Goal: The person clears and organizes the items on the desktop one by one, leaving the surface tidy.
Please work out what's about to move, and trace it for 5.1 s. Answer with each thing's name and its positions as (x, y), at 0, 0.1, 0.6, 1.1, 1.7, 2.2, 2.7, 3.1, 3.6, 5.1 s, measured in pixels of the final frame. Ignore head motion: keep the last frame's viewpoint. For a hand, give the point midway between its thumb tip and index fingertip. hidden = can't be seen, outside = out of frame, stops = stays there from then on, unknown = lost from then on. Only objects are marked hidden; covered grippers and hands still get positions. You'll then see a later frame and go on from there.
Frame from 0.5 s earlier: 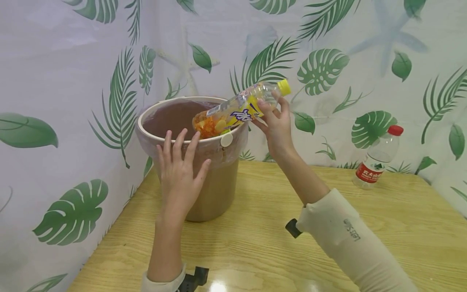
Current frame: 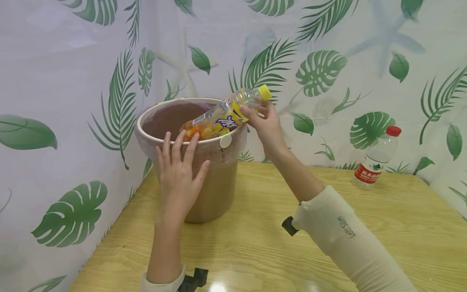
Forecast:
yellow-capped plastic bottle with yellow and orange label: (223, 117) (221, 120) (219, 126) (218, 126) (217, 133) hidden hidden hidden hidden hidden
right hand: (254, 106) (251, 108) (246, 114) (239, 112) (245, 109) (255, 112) (286, 119) (319, 127) (364, 131) (381, 142)

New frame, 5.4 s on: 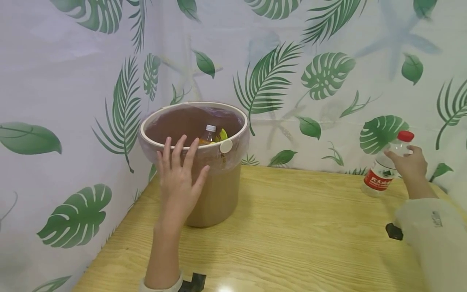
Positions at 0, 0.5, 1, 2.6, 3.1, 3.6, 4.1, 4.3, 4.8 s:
red-capped clear water bottle with red label: (387, 164) (388, 165) (390, 166) (344, 154) (336, 149) (330, 142) (327, 130) (325, 126) (316, 111)
right hand: (393, 148) (395, 150) (398, 151) (359, 142) (351, 138) (347, 130) (348, 120) (348, 116) (346, 103)

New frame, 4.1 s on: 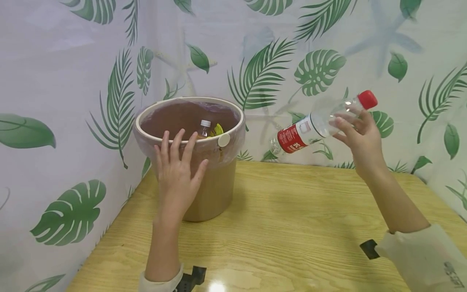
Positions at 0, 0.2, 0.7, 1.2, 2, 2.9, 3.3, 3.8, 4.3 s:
red-capped clear water bottle with red label: (320, 125) (319, 121) (311, 106) (300, 96) (258, 96) (215, 114) (208, 117) (205, 122) (217, 130)
right hand: (339, 116) (339, 112) (338, 99) (327, 91) (288, 92) (243, 103) (233, 107) (220, 118) (228, 111)

